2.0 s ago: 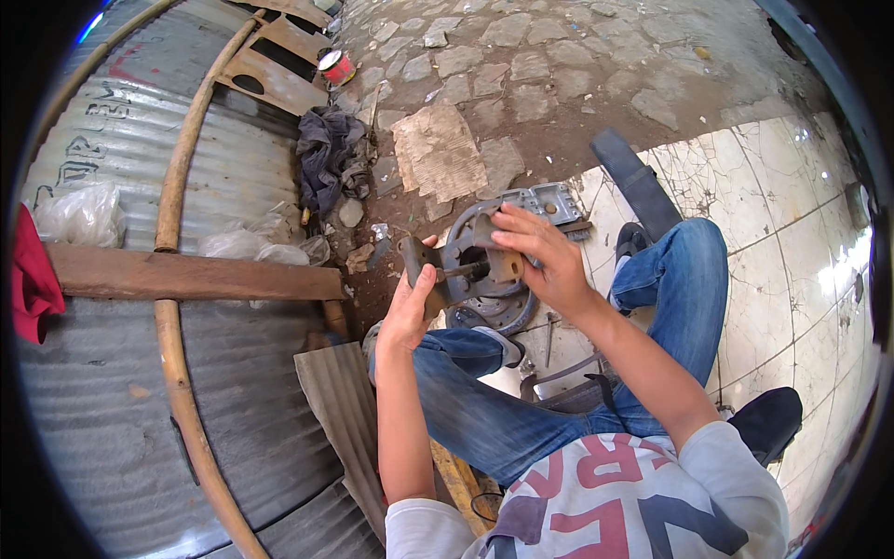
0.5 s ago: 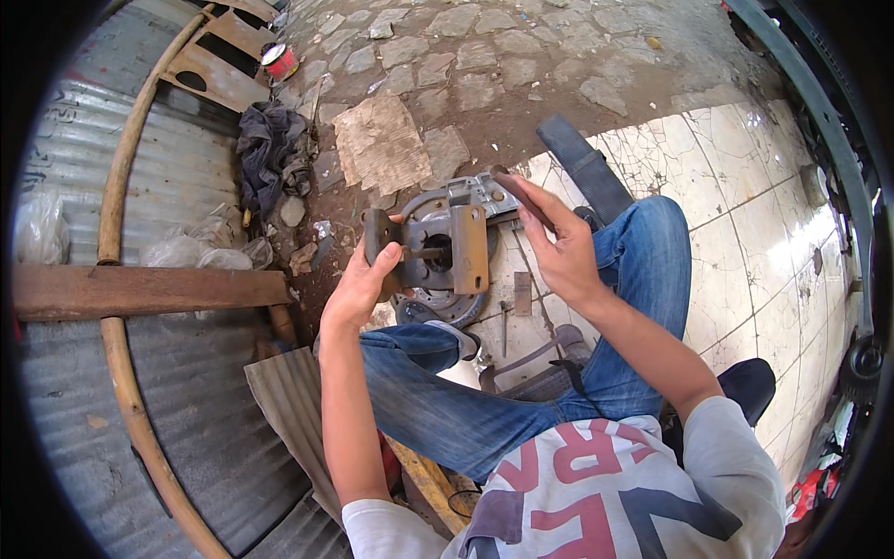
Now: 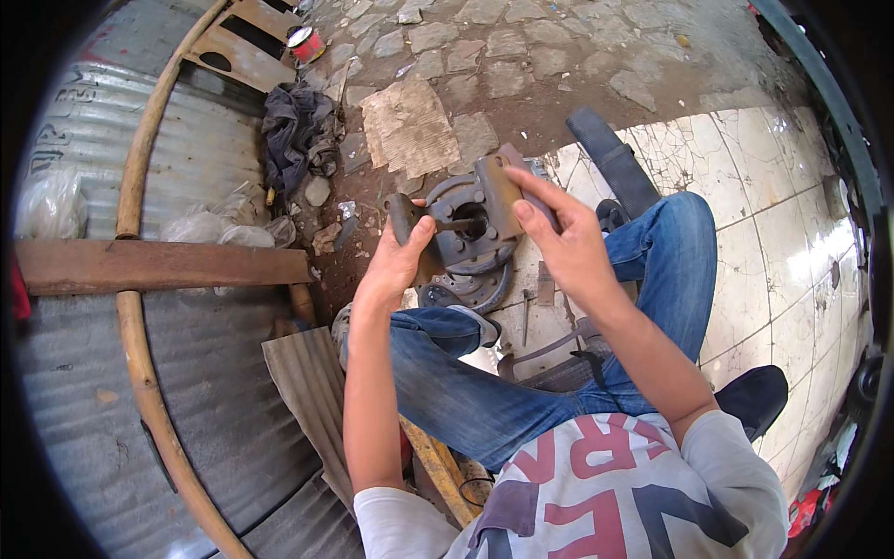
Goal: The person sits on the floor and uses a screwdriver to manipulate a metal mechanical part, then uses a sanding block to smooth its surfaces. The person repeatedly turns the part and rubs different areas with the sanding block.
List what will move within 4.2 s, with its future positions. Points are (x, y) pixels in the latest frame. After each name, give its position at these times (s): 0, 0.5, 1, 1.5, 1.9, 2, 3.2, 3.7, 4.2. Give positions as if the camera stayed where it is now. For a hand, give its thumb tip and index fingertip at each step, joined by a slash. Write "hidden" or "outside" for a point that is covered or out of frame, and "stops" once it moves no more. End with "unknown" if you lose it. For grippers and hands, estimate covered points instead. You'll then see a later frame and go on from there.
piece of sandpaper: (528, 184) (502, 158) (499, 159) (501, 164) (511, 151) (512, 152) (500, 218) (528, 208) (532, 223)
left hand: (428, 214)/(421, 204) (441, 211)/(441, 200) (467, 219)/(445, 184) (438, 215)/(449, 205) (435, 220)/(411, 213) (440, 219)/(404, 213) (454, 207)/(401, 170) (467, 198)/(453, 180) (465, 222)/(461, 187)
right hand: (511, 209)/(505, 176) (478, 173)/(483, 140) (479, 161)/(485, 144) (476, 159)/(476, 154) (497, 147)/(486, 155) (498, 148)/(489, 155) (516, 261)/(504, 221) (527, 239)/(529, 210) (532, 245)/(532, 228)

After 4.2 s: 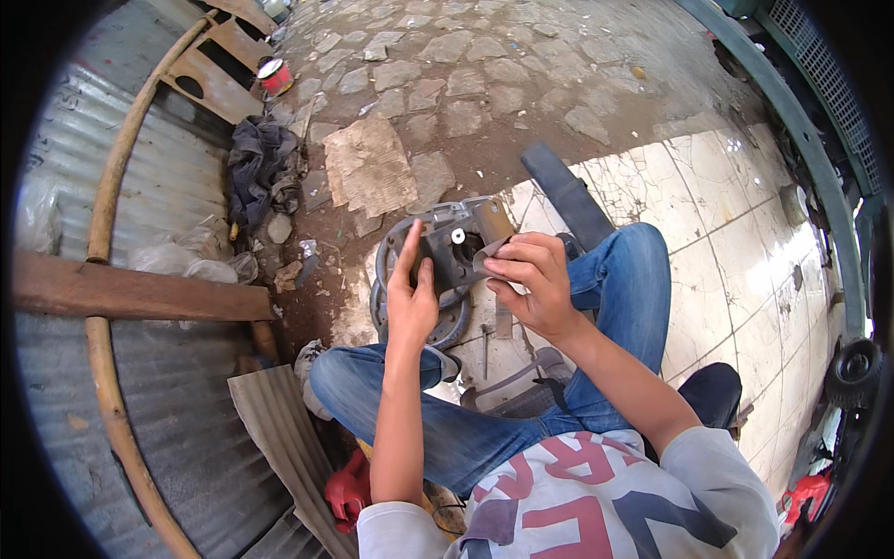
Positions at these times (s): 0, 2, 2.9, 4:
piece of sandpaper: (487, 257) (480, 238) (474, 248) (478, 235)
left hand: (424, 258)/(421, 224) (438, 209)/(411, 196) (439, 220)/(405, 205) (435, 232)/(417, 218)
right hand: (489, 278)/(488, 262) (486, 263)/(480, 241) (479, 276)/(473, 256) (491, 319)/(475, 263)

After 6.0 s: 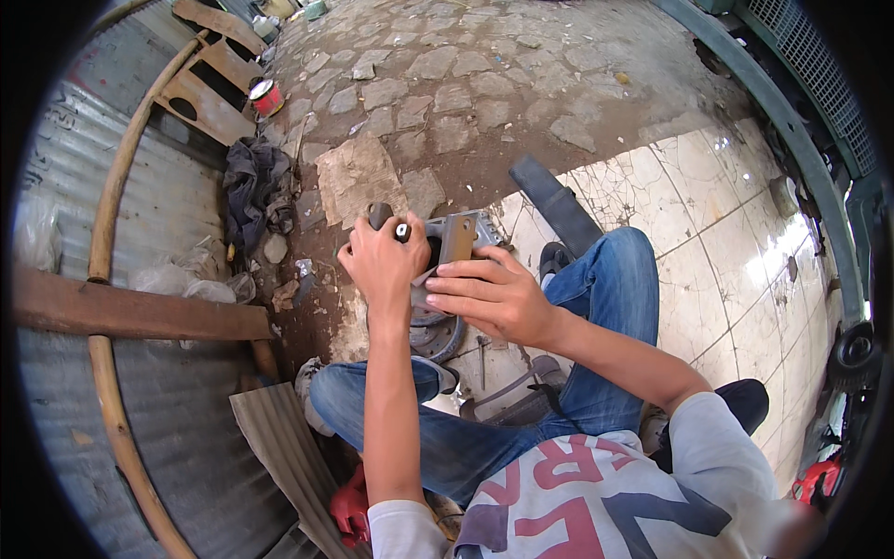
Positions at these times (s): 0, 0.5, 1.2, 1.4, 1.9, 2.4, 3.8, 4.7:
piece of sandpaper: (425, 291) (415, 301) (453, 241) (472, 226) (443, 241) (445, 241) (430, 313) (426, 271)
left hand: (411, 218)/(398, 223) (404, 225)/(400, 217) (420, 225)/(413, 220) (424, 223)/(417, 218) (425, 216)/(409, 222) (428, 214)/(408, 221) (412, 222)/(403, 220) (413, 229)/(389, 234)
right hand: (458, 317)/(433, 307) (460, 310)/(428, 306) (480, 282)/(447, 275) (488, 265)/(458, 256) (471, 282)/(442, 274) (472, 277)/(442, 273) (496, 258)/(462, 246) (462, 288)/(432, 281)

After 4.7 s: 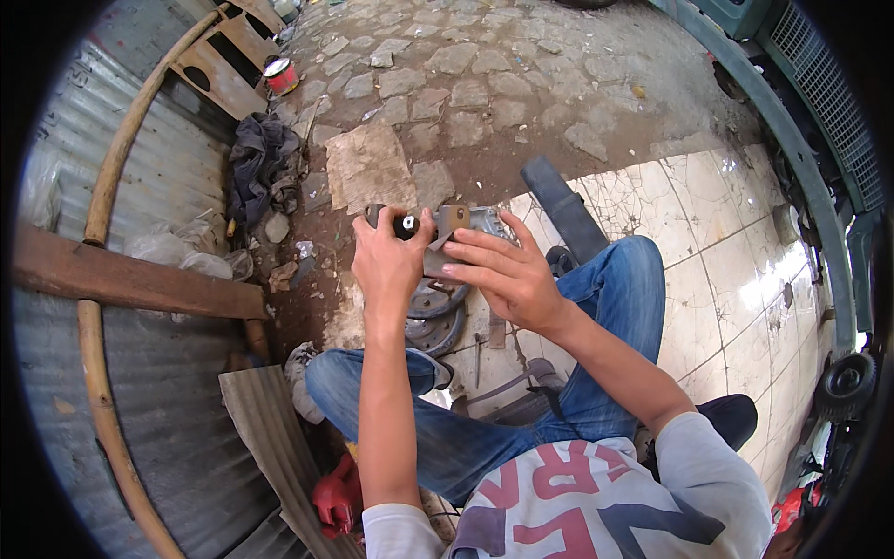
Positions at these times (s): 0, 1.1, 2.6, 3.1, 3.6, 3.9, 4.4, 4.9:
piece of sandpaper: (440, 259) (458, 255) (477, 264) (475, 263) (446, 272) (449, 281) (452, 259) (448, 247)
left hand: (427, 216)/(401, 220) (411, 228)/(357, 180) (421, 239)/(381, 204) (429, 248)/(398, 216) (435, 233)/(403, 228) (442, 237)/(420, 227) (431, 235)/(423, 223) (427, 226)/(428, 215)
right hand: (475, 279)/(447, 269) (478, 276)/(463, 253) (496, 287)/(481, 265) (491, 287)/(476, 263) (481, 296)/(456, 283) (490, 291)/(461, 281) (483, 288)/(457, 272) (480, 289)/(449, 278)

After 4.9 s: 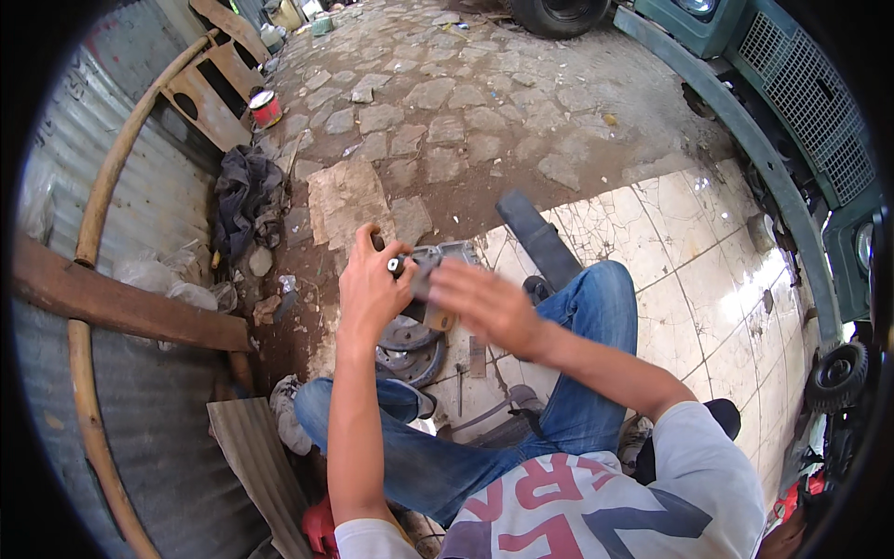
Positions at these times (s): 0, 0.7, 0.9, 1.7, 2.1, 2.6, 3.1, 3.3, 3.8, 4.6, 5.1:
piece of sandpaper: (426, 279) (418, 306) (406, 308) (400, 304) (399, 310) (403, 307) (405, 289) (409, 276) (433, 283) (446, 232) (416, 329)
left hand: (406, 260)/(407, 250) (410, 253)/(398, 252) (408, 258)/(398, 254) (407, 258)/(392, 249) (390, 261)/(392, 250) (393, 265)/(396, 256) (390, 261)/(393, 249) (392, 262)/(396, 252) (409, 263)/(408, 259) (378, 256)/(376, 254) (391, 254)/(383, 252)
right hand: (457, 318)/(428, 309) (454, 324)/(425, 314) (442, 325)/(414, 313) (431, 321)/(406, 310) (429, 330)/(406, 314) (432, 332)/(410, 315) (436, 322)/(408, 306) (445, 311)/(410, 298) (467, 314)/(433, 304) (468, 264)/(441, 254) (464, 318)/(435, 311)

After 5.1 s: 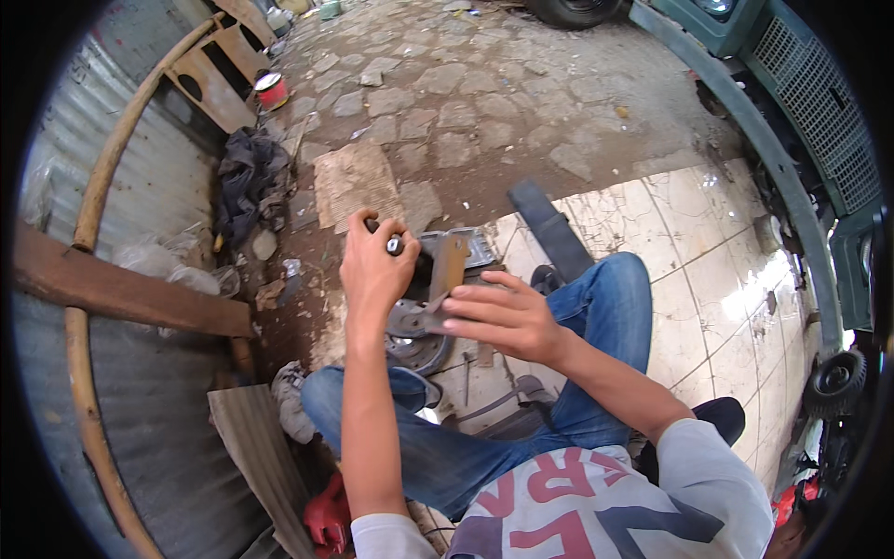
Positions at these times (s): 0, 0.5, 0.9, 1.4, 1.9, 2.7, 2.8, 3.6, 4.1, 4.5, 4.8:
piece of sandpaper: (437, 316) (471, 254) (466, 252) (461, 293) (475, 262) (428, 308) (453, 259) (449, 291) (497, 292) (518, 313) (500, 302)
left hand: (411, 237)/(401, 235) (409, 247)/(400, 240) (407, 243)/(397, 241) (410, 236)/(399, 235) (409, 236)/(397, 234) (428, 248)/(414, 235) (430, 246)/(415, 232) (432, 279)/(427, 254) (466, 278)/(465, 251) (471, 282)/(464, 257) (479, 289)/(467, 261)
right hand: (487, 305)/(459, 297) (495, 276)/(472, 262) (471, 284)/(465, 247) (479, 307)/(466, 273) (489, 300)/(469, 281) (469, 301)/(444, 292) (468, 310)/(443, 305) (493, 317)/(459, 286) (534, 327)/(508, 292) (548, 340)/(514, 302) (541, 338)/(503, 300)

